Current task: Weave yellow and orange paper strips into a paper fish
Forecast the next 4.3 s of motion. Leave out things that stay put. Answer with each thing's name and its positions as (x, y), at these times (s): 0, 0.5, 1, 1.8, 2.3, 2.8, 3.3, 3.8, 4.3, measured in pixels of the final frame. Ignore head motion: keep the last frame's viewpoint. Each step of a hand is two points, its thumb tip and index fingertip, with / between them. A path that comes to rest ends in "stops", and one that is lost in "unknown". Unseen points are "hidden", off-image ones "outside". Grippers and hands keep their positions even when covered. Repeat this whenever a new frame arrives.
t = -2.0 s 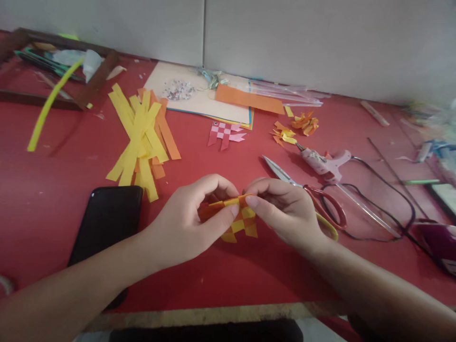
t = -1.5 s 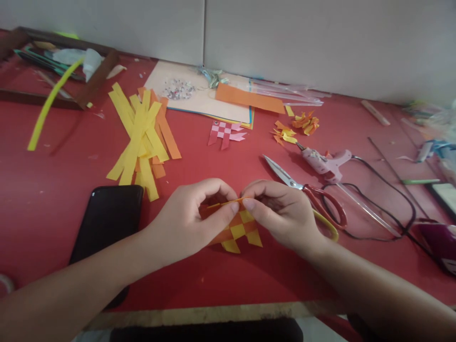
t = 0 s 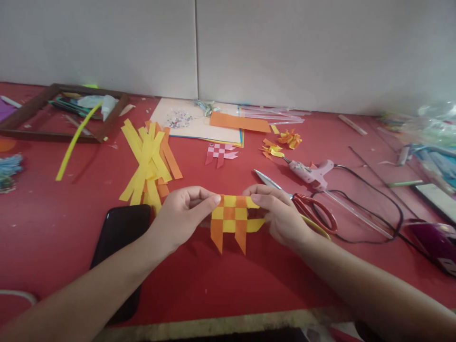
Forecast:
yellow and orange woven paper fish: (230, 214) (233, 195) (222, 201) (231, 206) (232, 210) (225, 213) (226, 216) (228, 216) (230, 220)
pink hot glue gun: (310, 174) (310, 174) (310, 174) (309, 176) (328, 159) (329, 226) (317, 232) hidden hidden
left hand: (223, 195)/(219, 207) (207, 180)/(214, 180) (229, 203)/(221, 190) (222, 199)/(218, 193) (226, 212)/(221, 198) (223, 216)/(226, 202) (221, 216)/(229, 209) (225, 217)/(232, 213) (225, 217)/(236, 218)
right hand: (249, 195)/(246, 202) (250, 190)/(249, 190) (221, 254)/(219, 227) (330, 172)/(315, 161) (330, 170)/(322, 155) (305, 223)/(290, 212) (302, 229)/(286, 218) unknown

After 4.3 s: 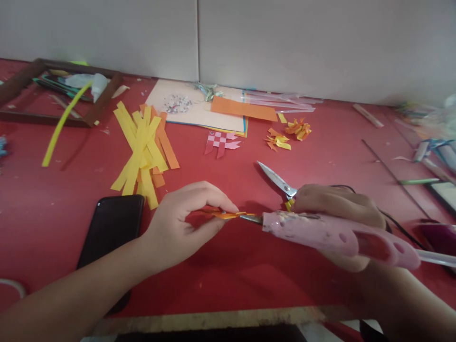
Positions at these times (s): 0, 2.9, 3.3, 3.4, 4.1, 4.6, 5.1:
yellow and orange woven paper fish: (228, 216) (224, 214) (225, 230) (225, 230) (226, 222) (203, 216) (203, 216)
pink hot glue gun: hidden hidden (316, 218) (314, 219) (303, 219) (301, 215) (302, 215)
left hand: (223, 213)/(235, 214) (228, 199)/(214, 182) (233, 214)/(223, 194) (234, 216)/(224, 194) (227, 208)/(226, 199) (155, 212)/(151, 176) (140, 215)/(136, 189)

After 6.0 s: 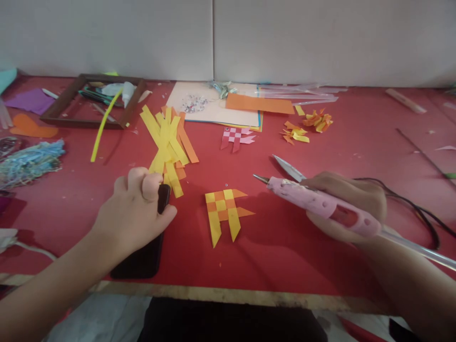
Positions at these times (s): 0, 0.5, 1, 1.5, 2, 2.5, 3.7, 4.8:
yellow and orange woven paper fish: (222, 205) (222, 205) (222, 205) (237, 196) (240, 203) (240, 206) stops
pink hot glue gun: (321, 204) (321, 205) (322, 205) (326, 207) (311, 218) (298, 215) (298, 219) (301, 220)
right hand: (307, 200)/(302, 192) (307, 199)/(300, 191) (307, 200)/(300, 192) (311, 200)/(300, 195) (305, 205)/(290, 200) (294, 200)/(289, 201) (296, 200)/(293, 207) (296, 202)/(295, 209)

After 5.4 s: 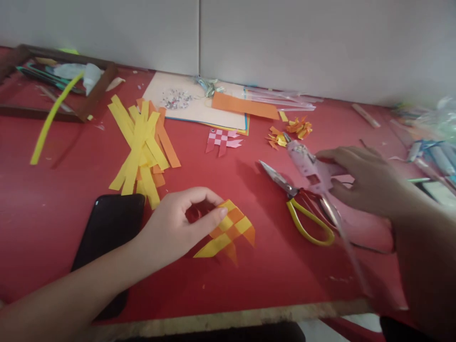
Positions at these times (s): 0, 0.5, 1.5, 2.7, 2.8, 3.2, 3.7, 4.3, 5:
yellow and orange woven paper fish: (230, 225) (226, 235) (222, 231) (224, 233) (224, 233) (227, 232) (228, 234) (229, 238) (231, 235)
left hand: (226, 209)/(220, 215) (224, 220)/(226, 225) (222, 214)/(218, 218) (227, 210)/(227, 222) (226, 211)/(226, 223) (227, 213)/(230, 220) (225, 218)/(229, 225) (227, 216)/(227, 223) (226, 223)/(227, 227)
right hand: (325, 173)/(316, 163) (312, 163)/(303, 160) (218, 192)/(217, 200) (235, 213)/(233, 214) (235, 215)/(233, 215) (234, 214)/(237, 209) (232, 216)/(235, 216) (231, 218)/(234, 216) (233, 221)/(233, 219)

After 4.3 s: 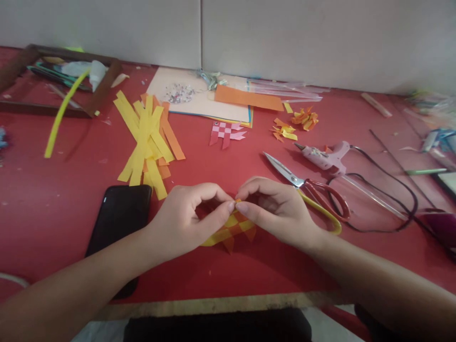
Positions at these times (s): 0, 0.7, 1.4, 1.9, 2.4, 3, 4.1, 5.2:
yellow and orange woven paper fish: (234, 225) (236, 222) (239, 216) (240, 221) (240, 224) (240, 223) (230, 195) (234, 217)
small googly eye: (237, 202) hidden hidden hidden (247, 212) hidden (225, 174) (220, 201)
left hand: (232, 204)/(232, 212) (231, 211)/(232, 215) (232, 218)/(239, 229) (237, 219)/(237, 221) (238, 216)/(236, 218) (232, 215)/(234, 218) (224, 183)/(218, 185) (233, 208)/(233, 214)
right hand: (236, 206)/(239, 204) (238, 208)/(238, 207) (243, 220)/(241, 215) (242, 216)/(245, 214) (244, 217)/(239, 210) (245, 212)/(240, 213) (241, 192)/(241, 198) (238, 199)/(233, 201)

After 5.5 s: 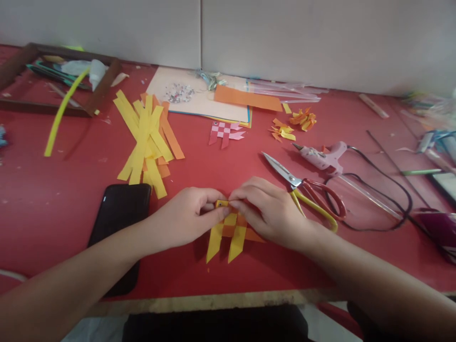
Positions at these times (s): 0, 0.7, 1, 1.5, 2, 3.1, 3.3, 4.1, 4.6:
yellow and orange woven paper fish: (231, 219) (230, 217) (233, 216) (226, 211) (231, 209) (209, 164) (209, 164) (212, 172) (209, 169)
small googly eye: (220, 204) (221, 204) (220, 202) (220, 199) (218, 195) (192, 161) stops
left hand: (231, 210)/(225, 220) (231, 209)/(219, 218) (231, 209)/(228, 212) (225, 203)/(231, 189) (232, 203)/(225, 199) (205, 168)/(203, 154) stops
right hand: (235, 201)/(230, 204) (235, 193)/(236, 204) (248, 179)/(247, 190) (232, 203)/(233, 206) (264, 166)/(261, 180) (262, 156)/(264, 161) (265, 153)/(266, 159) (268, 150)/(282, 172) (293, 104)/(294, 105)

